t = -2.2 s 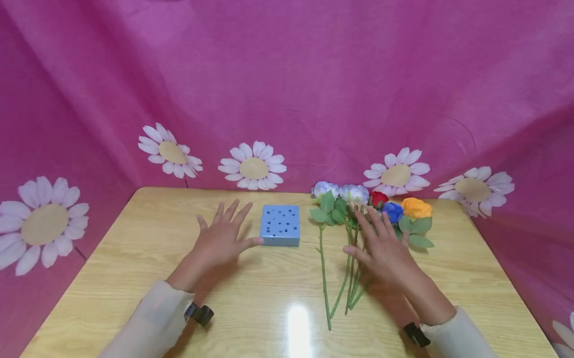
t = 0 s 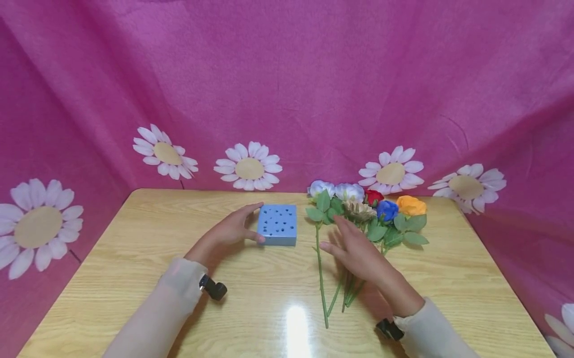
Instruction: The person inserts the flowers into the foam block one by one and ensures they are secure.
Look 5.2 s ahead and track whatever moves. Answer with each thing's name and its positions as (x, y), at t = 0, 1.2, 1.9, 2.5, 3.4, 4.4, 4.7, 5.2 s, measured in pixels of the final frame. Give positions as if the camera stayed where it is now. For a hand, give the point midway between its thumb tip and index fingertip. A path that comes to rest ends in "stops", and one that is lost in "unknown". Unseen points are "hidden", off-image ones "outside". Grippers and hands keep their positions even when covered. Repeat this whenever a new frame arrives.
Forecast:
pale lavender rose with small leaves: (319, 243) (319, 243) (319, 244) (320, 244) (317, 243) (312, 240) (312, 237) (313, 224)
right hand: (330, 225) (325, 243) (323, 258) (324, 257) (321, 254) (315, 253) stops

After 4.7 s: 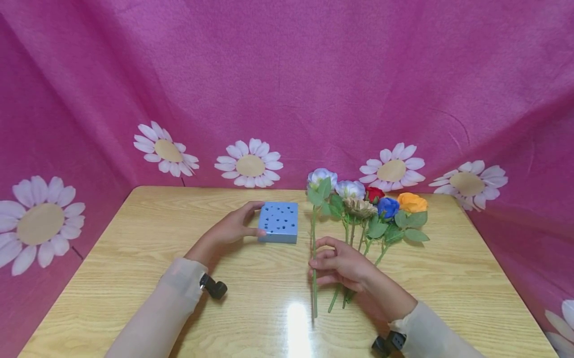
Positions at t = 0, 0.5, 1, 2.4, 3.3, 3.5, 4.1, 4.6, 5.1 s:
pale lavender rose with small leaves: (313, 234) (314, 221) (316, 203) (304, 158) (295, 143) (295, 141) (290, 139) stops
right hand: (316, 252) (315, 248) (314, 237) (296, 197) (286, 181) (285, 180) (281, 179) stops

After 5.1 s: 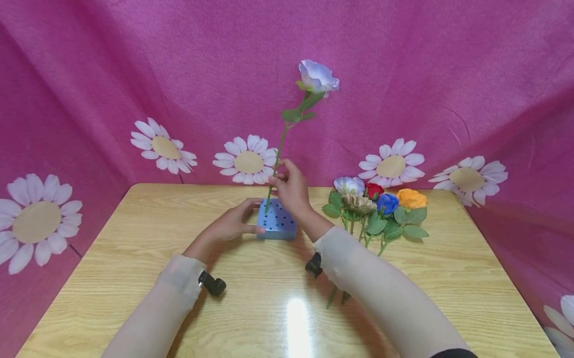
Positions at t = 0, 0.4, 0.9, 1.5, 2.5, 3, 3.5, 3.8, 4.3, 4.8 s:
right hand: (277, 174) (278, 170) (278, 169) (275, 176) (272, 182) (275, 182) (284, 183) (293, 185) (303, 191) (316, 198)

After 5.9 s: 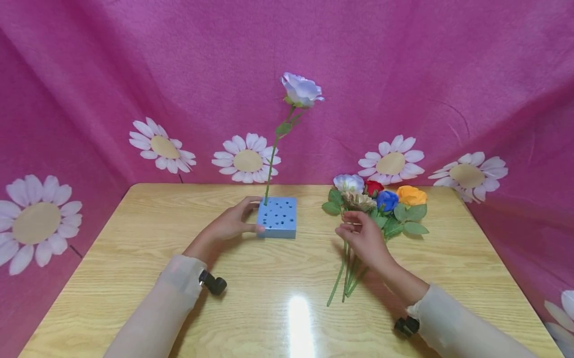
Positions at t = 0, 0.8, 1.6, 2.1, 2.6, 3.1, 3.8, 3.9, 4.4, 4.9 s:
pale lavender rose with broad leaves: (345, 243) (345, 243) (343, 233) (341, 232) (341, 232) (341, 233) (341, 230) (342, 230) (342, 225) (340, 223)
beige-brown flower: (359, 204) (359, 204) (353, 215) stops
right hand: (343, 219) (346, 234) (343, 235) (338, 234) (343, 234) (343, 235) (343, 228) stops

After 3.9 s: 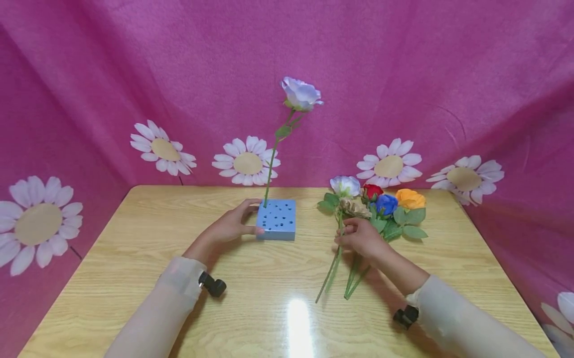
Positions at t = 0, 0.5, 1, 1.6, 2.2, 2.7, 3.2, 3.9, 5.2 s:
pale lavender rose with broad leaves: (341, 232) (341, 227) (339, 225) (334, 224) (331, 219) (333, 207) (339, 180) (333, 156) (309, 136)
right hand: (343, 229) (341, 226) (341, 226) (332, 230) (326, 234) (325, 234) (327, 223) (323, 206) (297, 185)

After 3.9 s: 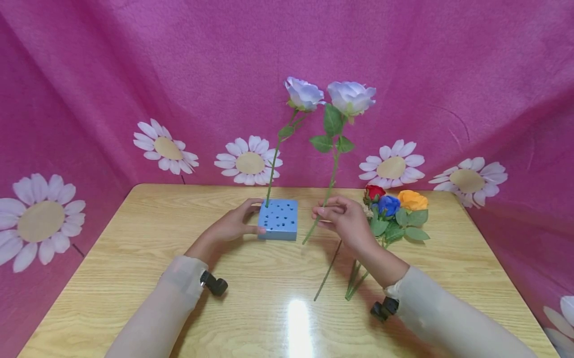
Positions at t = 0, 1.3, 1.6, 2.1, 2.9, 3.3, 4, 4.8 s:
pale lavender rose with broad leaves: (336, 156) (311, 136) (307, 132) (300, 135) (296, 137) (295, 140) stops
right hand: (325, 207) (299, 185) (294, 183) (291, 181) (288, 183) (286, 187) stops

